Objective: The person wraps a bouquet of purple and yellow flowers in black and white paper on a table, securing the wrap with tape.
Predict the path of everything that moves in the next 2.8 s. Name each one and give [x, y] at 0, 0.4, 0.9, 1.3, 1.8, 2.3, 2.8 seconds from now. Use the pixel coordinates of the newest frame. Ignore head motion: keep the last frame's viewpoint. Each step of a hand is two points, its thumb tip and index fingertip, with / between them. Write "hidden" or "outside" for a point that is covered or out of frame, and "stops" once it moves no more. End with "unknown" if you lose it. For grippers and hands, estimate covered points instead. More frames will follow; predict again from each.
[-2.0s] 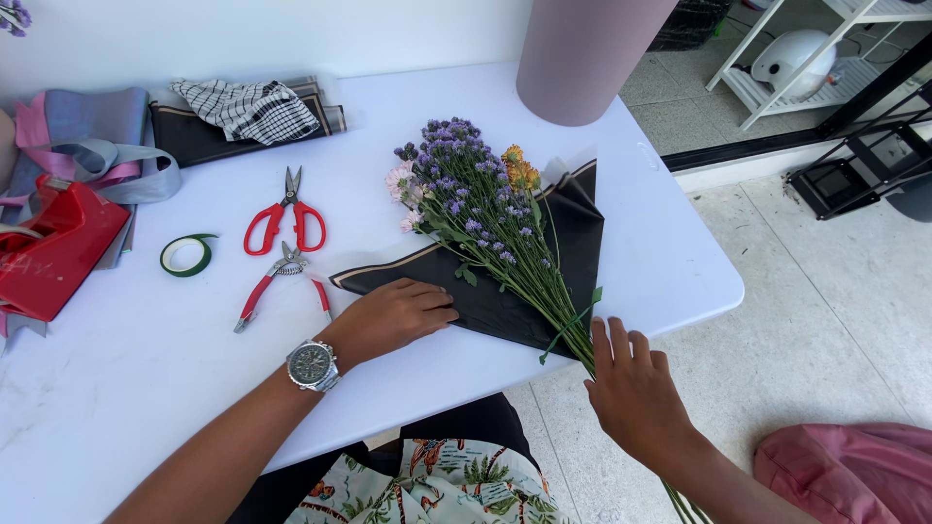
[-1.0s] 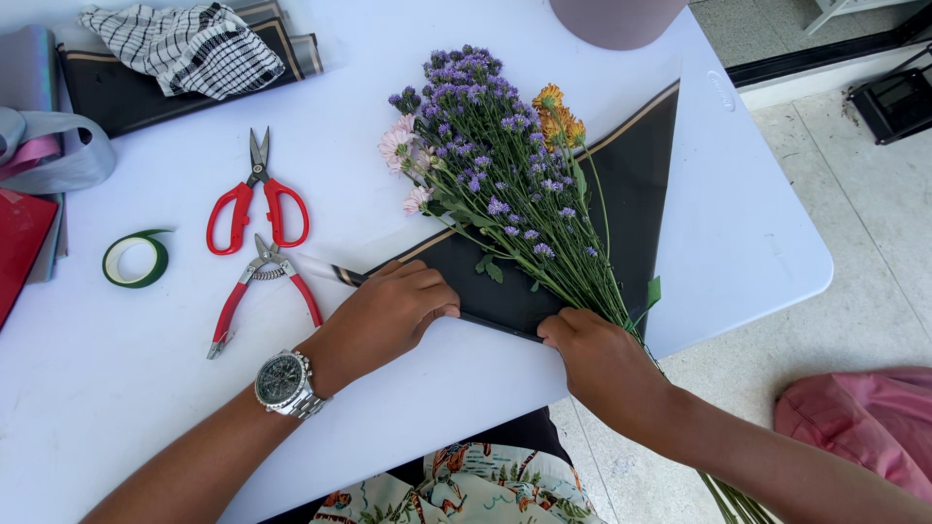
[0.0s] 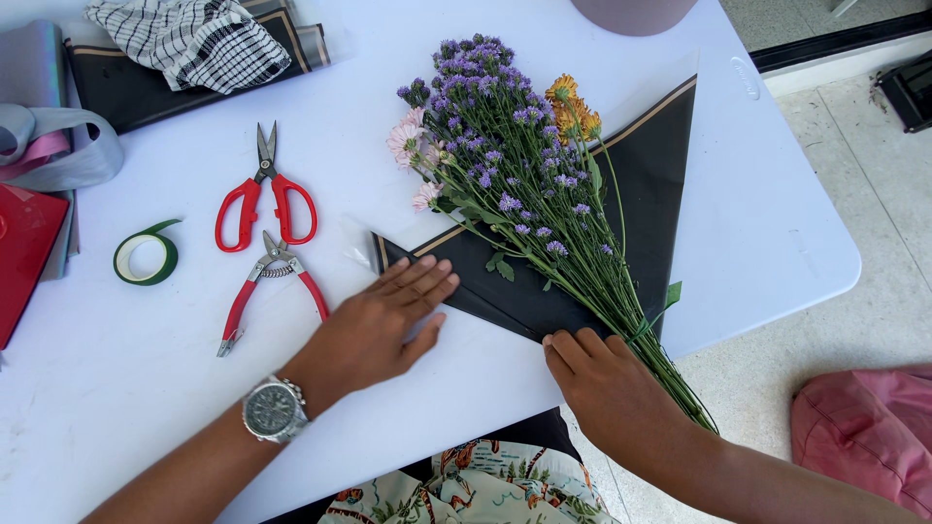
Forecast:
black wrapping paper with gold and white edge: [553, 284] [557, 291] [552, 284] [557, 287] [559, 287] [559, 267] [544, 253]
left hand: [444, 335]/[460, 294] [434, 322]/[431, 298] [535, 385]/[552, 330] [453, 316]/[474, 277] [419, 296]/[439, 255] [426, 290]/[437, 246] [454, 330]/[453, 273]
right hand: [583, 399]/[564, 375] [614, 406]/[600, 385] [597, 399]/[584, 367] [583, 393]/[579, 367] [523, 396]/[522, 339] [495, 355]/[520, 312] [510, 389]/[500, 336]

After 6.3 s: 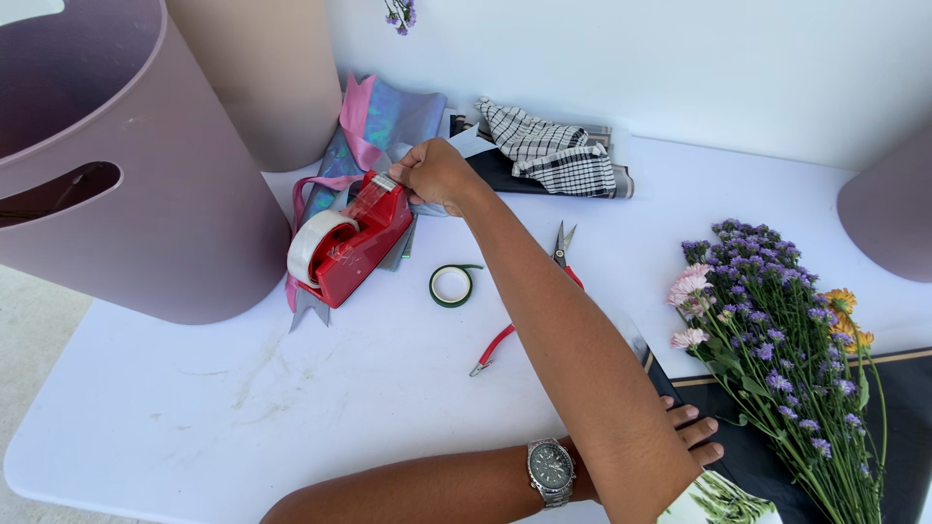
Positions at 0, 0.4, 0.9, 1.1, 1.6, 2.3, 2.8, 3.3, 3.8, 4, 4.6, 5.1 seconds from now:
black wrapping paper with gold and white edge: [772, 451] [906, 460] [790, 482] [798, 466] [801, 460] [795, 458] [791, 461] [805, 479] [805, 484] [817, 496] [823, 487] [825, 498]
piece of clear tape: [389, 179] [455, 184] [748, 457] [736, 465] [725, 457] [721, 460] [717, 451] [725, 455] [725, 455] [725, 455] hidden hidden
left hand: [654, 515]/outside [666, 489]/[632, 492] [672, 477]/[705, 445] [667, 480]/[700, 445] [667, 479]/[697, 444] [674, 484]/[704, 457] [675, 487]/[707, 465] [677, 478]/[702, 435] [700, 481]/[682, 457] [707, 497]/[679, 494] [700, 451]/[689, 453] [710, 465]/[696, 460]
right hand: [397, 171]/[400, 174] [469, 158]/[463, 161] [759, 442]/[753, 437] [760, 470]/[751, 458] [749, 457]/[737, 440] [743, 462]/[752, 447] [786, 509]/[743, 472] outside/[766, 491] outside outside outside outside

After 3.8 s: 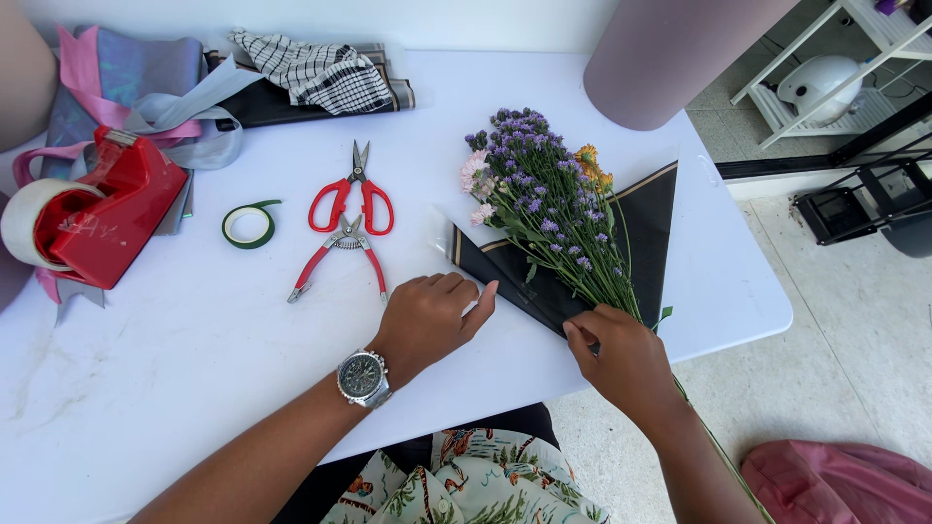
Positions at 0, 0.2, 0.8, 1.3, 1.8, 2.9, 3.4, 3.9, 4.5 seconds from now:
black wrapping paper with gold and white edge: [565, 288] [570, 292] [582, 288] [578, 292] [584, 298] [579, 298] [578, 297] [573, 298] [590, 289]
left hand: [487, 309]/[476, 298] [498, 320]/[489, 331] [507, 299]/[503, 305] [506, 302]/[501, 304] [511, 298]/[505, 301] [506, 303]/[496, 301] [500, 294]/[491, 293] [498, 299]/[489, 296] [537, 300]/[536, 278]
right hand: [567, 337]/[571, 344] [607, 332]/[602, 333] [546, 333]/[551, 325] [563, 337]/[560, 335] [541, 339]/[550, 323] [546, 342]/[538, 337] [553, 350]/[548, 342] [553, 350]/[552, 345] [571, 334]/[574, 330]

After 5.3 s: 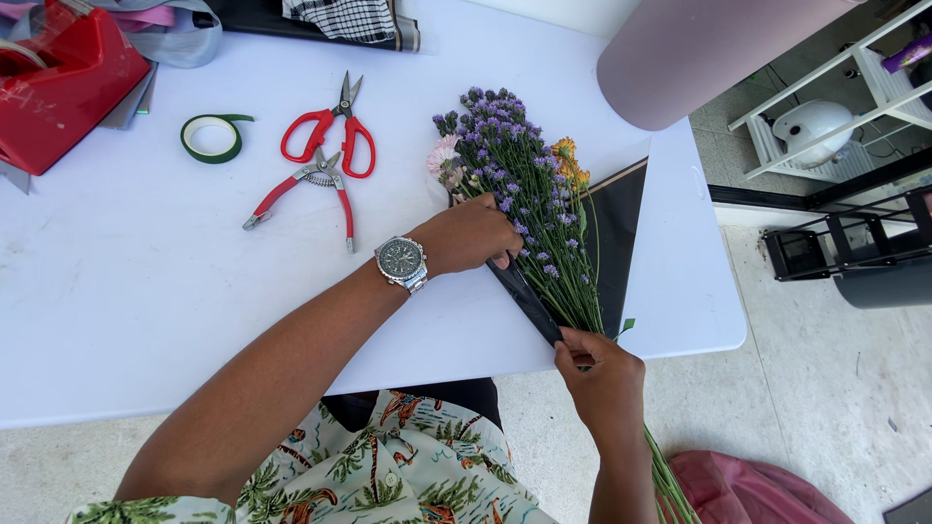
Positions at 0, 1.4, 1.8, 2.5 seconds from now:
left hand: [500, 259]/[493, 254] [502, 261]/[502, 251] [487, 244]/[480, 235] [432, 221]/[429, 210]
right hand: [560, 352]/[560, 336] [526, 293]/[529, 285] [526, 296]/[527, 294] [519, 289]/[527, 284]

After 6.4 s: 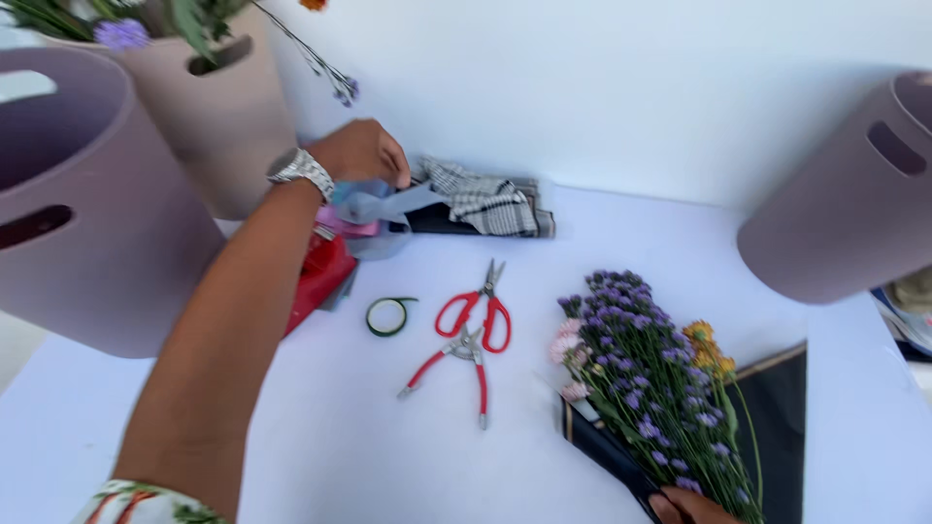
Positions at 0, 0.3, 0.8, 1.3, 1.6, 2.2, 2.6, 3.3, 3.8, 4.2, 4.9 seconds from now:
bouquet of purple and yellow flowers: [663, 415] [663, 415] [663, 415] [663, 415] [663, 415] [663, 415] [663, 415] [667, 434] [662, 427] [664, 407] [686, 362]
black wrapping paper with gold and white edge: hidden [711, 458] [723, 464] [719, 460] [721, 464] [720, 464] [726, 476] [676, 507] [677, 497] [680, 476] [686, 407]
piece of clear tape: [396, 189] [605, 407] [659, 501] [665, 495] [665, 494] [656, 492] hidden hidden hidden hidden hidden
left hand: [373, 190]/[380, 190] [599, 376]/[601, 367] [651, 500]/[680, 467] [654, 509]/[673, 472] [655, 509]/[667, 477] [646, 503]/[647, 452] [656, 518]/[669, 485] [560, 463]/[582, 474] [573, 499]/[603, 508] [585, 461]/[608, 455] [586, 397]/[597, 394]

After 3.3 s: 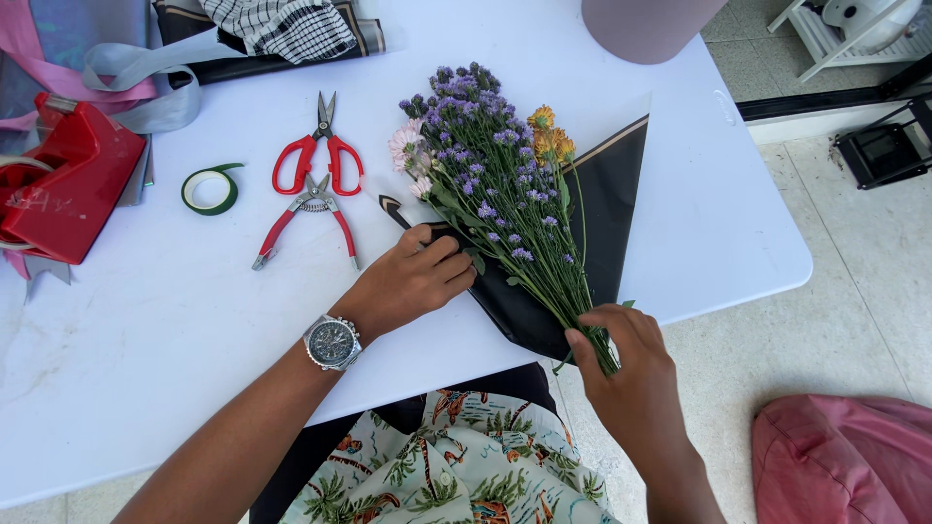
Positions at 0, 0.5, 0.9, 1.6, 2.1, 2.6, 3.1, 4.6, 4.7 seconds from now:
bouquet of purple and yellow flowers: [517, 218] [518, 218] [518, 199] [535, 152] [527, 156] [518, 151] [451, 181] [405, 207] [405, 207]
black wrapping paper with gold and white edge: [532, 277] [534, 269] [536, 252] [539, 193] [531, 188] [518, 184] [462, 223] [415, 266] [416, 267]
left hand: [433, 280]/[452, 281] [449, 305]/[474, 301] [454, 270]/[472, 258] [451, 216]/[460, 210] [537, 276]/[549, 265] [547, 274]/[556, 230] [398, 308]/[433, 267] [397, 332]/[411, 320] [400, 338]/[419, 318]
right hand: [570, 347]/[578, 338] [564, 330]/[601, 281] [562, 301]/[589, 249] [554, 231]/[576, 198] [614, 233]/[604, 225] [594, 196]/[599, 136] [509, 238]/[503, 242] [481, 291]/[481, 287] [468, 292]/[463, 283]

